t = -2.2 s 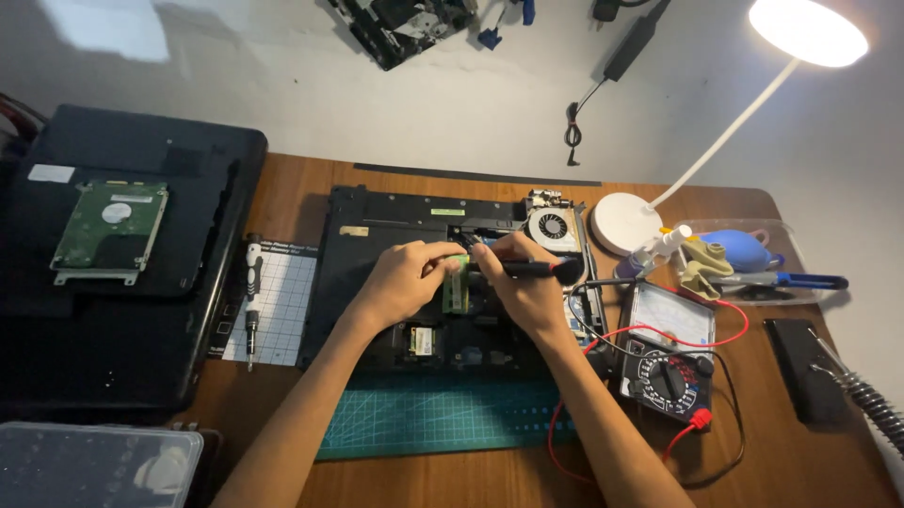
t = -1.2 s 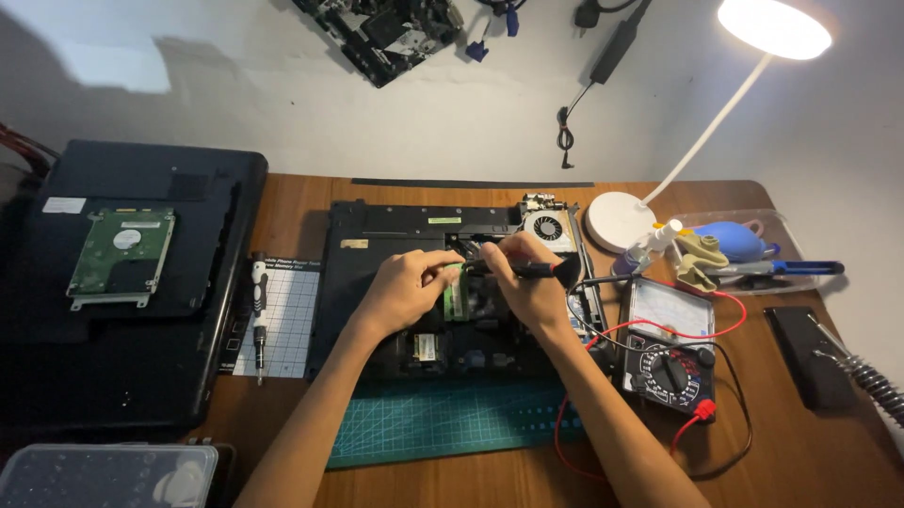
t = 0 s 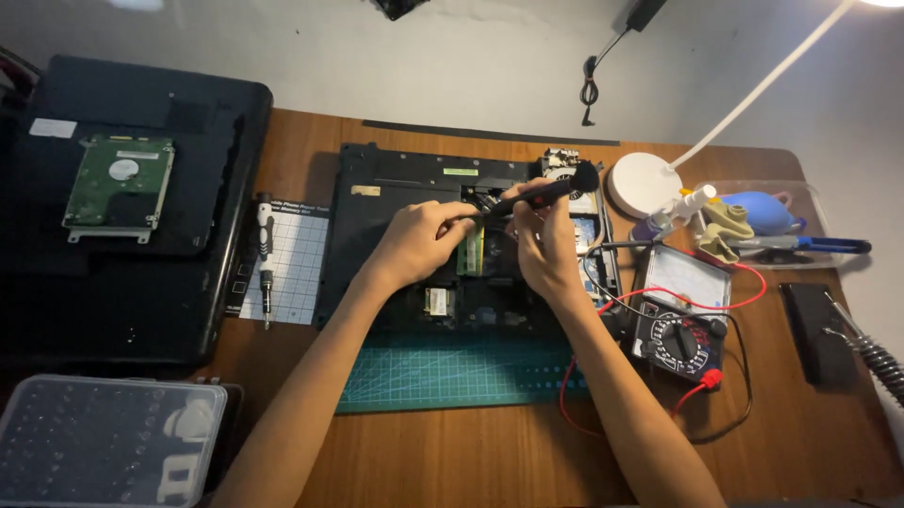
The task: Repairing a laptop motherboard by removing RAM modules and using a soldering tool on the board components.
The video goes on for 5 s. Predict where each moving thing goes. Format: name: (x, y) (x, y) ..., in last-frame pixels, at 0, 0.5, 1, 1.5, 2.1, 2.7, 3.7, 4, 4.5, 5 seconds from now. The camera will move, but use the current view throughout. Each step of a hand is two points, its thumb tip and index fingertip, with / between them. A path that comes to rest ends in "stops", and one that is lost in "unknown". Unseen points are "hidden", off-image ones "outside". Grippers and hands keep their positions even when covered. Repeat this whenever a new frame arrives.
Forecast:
green RAM module: (470, 248) (471, 251) (470, 249) (469, 249) (468, 250) (468, 249) (468, 245) (471, 229) (478, 233) (466, 252)
black double-ended cleaning brush: (537, 195) (530, 196) (533, 194) (532, 195) (531, 197) (532, 196) (507, 209) (539, 199) (555, 198) (551, 204)
left hand: (466, 222)/(479, 210) (466, 219)/(478, 214) (466, 220)/(481, 210) (465, 218)/(477, 210) (469, 219)/(478, 210) (467, 218)/(478, 210) (472, 217)/(478, 210) (466, 211)/(469, 196) (469, 216)/(472, 211) (468, 220)/(475, 226)
right hand: (519, 202)/(523, 191) (510, 205)/(517, 190) (511, 204)/(518, 190) (509, 209)/(516, 193) (509, 209)/(514, 194) (506, 210)/(513, 195) (480, 237)/(488, 227) (510, 210)/(520, 204) (529, 191)/(542, 182) (489, 212)/(501, 206)

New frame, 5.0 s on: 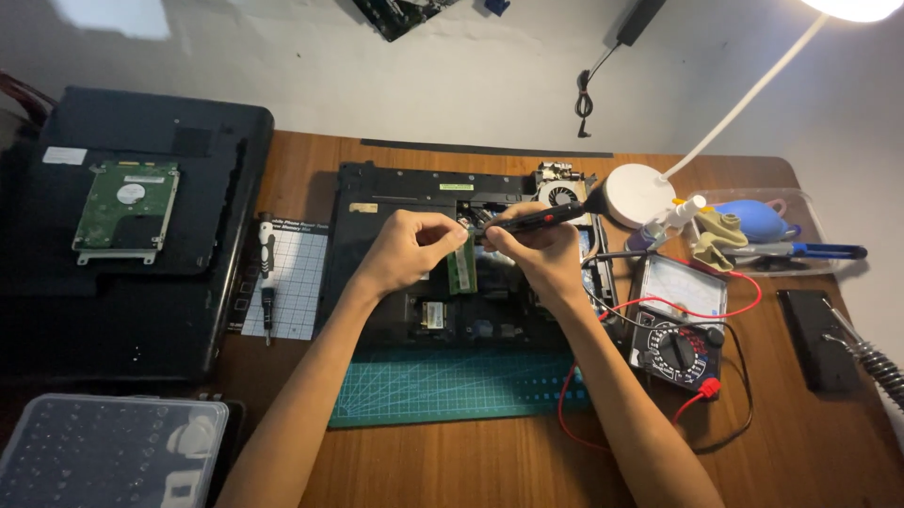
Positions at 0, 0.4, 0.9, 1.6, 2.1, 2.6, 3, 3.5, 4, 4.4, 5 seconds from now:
black double-ended cleaning brush: (544, 217) (538, 222) (537, 232) (540, 229) (542, 234) (540, 234) (533, 235) (531, 237) (535, 236) (531, 238) (528, 250)
left hand: (464, 234)/(470, 240) (462, 237)/(471, 242) (460, 234)/(471, 241) (462, 232)/(469, 241) (462, 235)/(468, 243) (461, 233)/(467, 242) (458, 232)/(464, 240) (454, 221)/(460, 229) stops
right hand: (483, 226)/(495, 220) (477, 235)/(492, 225) (474, 243)/(487, 235) (475, 230)/(481, 226) (471, 241)/(484, 233) (473, 243)/(483, 235) (470, 250)/(479, 239) (466, 250)/(476, 243) (466, 243)/(478, 234) (465, 251)/(474, 239) (459, 276)/(468, 264)

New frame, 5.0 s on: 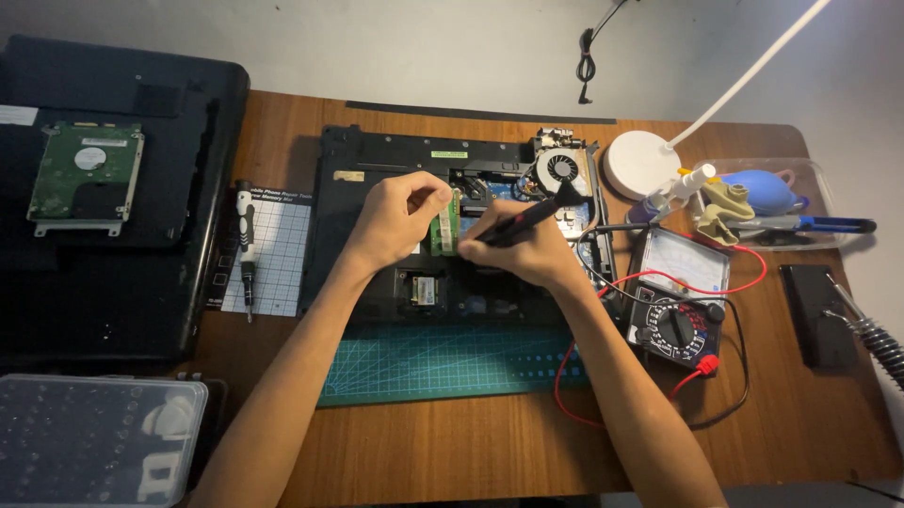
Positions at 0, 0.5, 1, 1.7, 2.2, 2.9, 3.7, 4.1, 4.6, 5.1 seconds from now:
green RAM module: (445, 226) (447, 230) (443, 210) (455, 209) (460, 211) stops
black double-ended cleaning brush: (525, 220) (530, 221) (531, 219) (561, 206) (563, 205) (542, 214) (541, 211) (541, 210) (529, 219) (536, 215)
left hand: (447, 185)/(453, 196) (458, 199)/(445, 181) (455, 186)/(465, 192) (456, 223)/(457, 193) (459, 217)/(453, 229) (459, 228)/(461, 190) (456, 216)/(462, 188) (453, 216)/(460, 183) (449, 212)/(453, 178) (450, 213)/(452, 177)
right hand: (452, 248)/(462, 235) (462, 222)/(456, 203) (470, 211)/(462, 189) (519, 179)/(527, 201) (516, 180)/(521, 203) (495, 191)/(504, 210) (484, 197)/(492, 213) (486, 193)/(494, 210) (471, 211)/(482, 220) (478, 200)/(487, 213)

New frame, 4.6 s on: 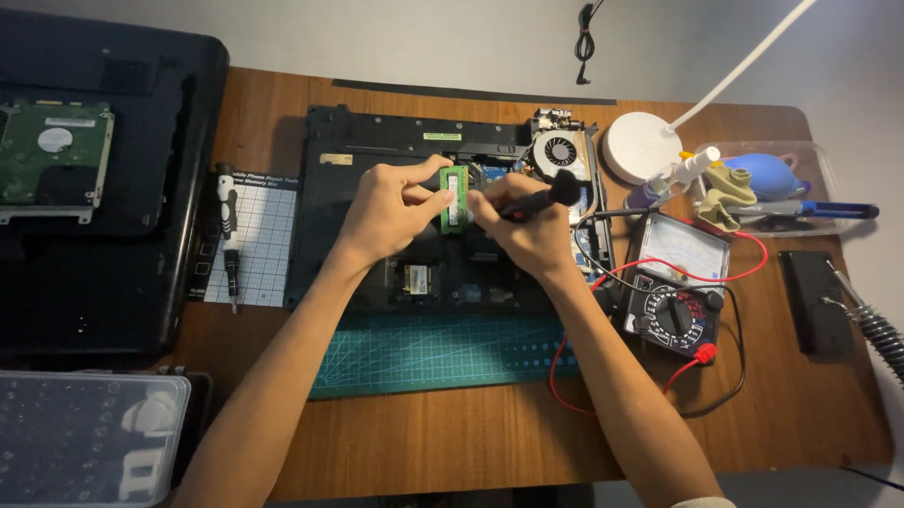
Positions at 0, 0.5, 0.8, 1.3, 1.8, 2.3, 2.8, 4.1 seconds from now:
black double-ended cleaning brush: (525, 206) (533, 202) (543, 198) stops
left hand: (442, 198)/(446, 162) (444, 200)/(446, 161) (447, 203)/(451, 168) (451, 211)/(457, 174) stops
right hand: (465, 197)/(477, 207) (473, 186)/(481, 199) (492, 171)/(505, 184) (498, 162)/(509, 178) (492, 167)/(506, 178) (490, 159)/(504, 172) (491, 165)/(497, 182) (491, 161)/(482, 184)

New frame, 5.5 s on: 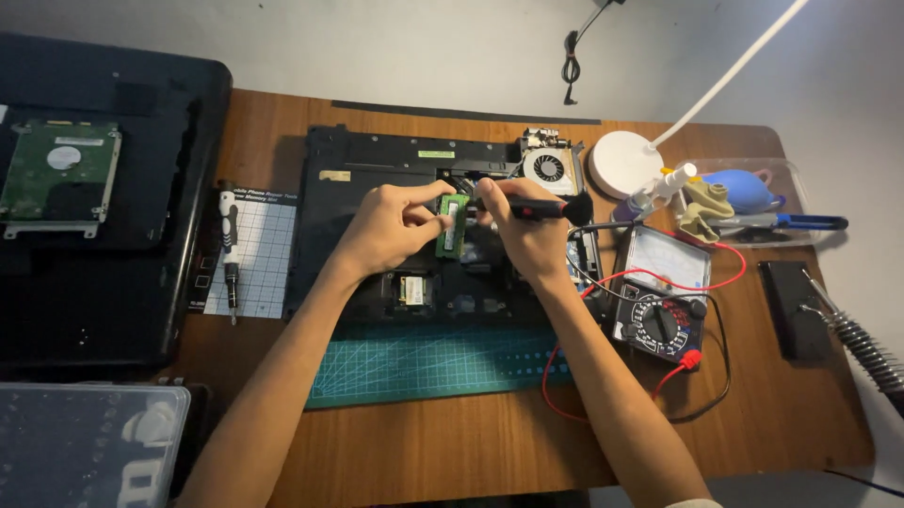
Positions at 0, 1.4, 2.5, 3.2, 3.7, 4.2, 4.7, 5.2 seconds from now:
right hand: (480, 182)/(481, 193) (478, 202)/(490, 213) (475, 190)/(486, 210) (467, 199)/(491, 209) (486, 182)/(494, 205) (498, 174)/(502, 194) stops

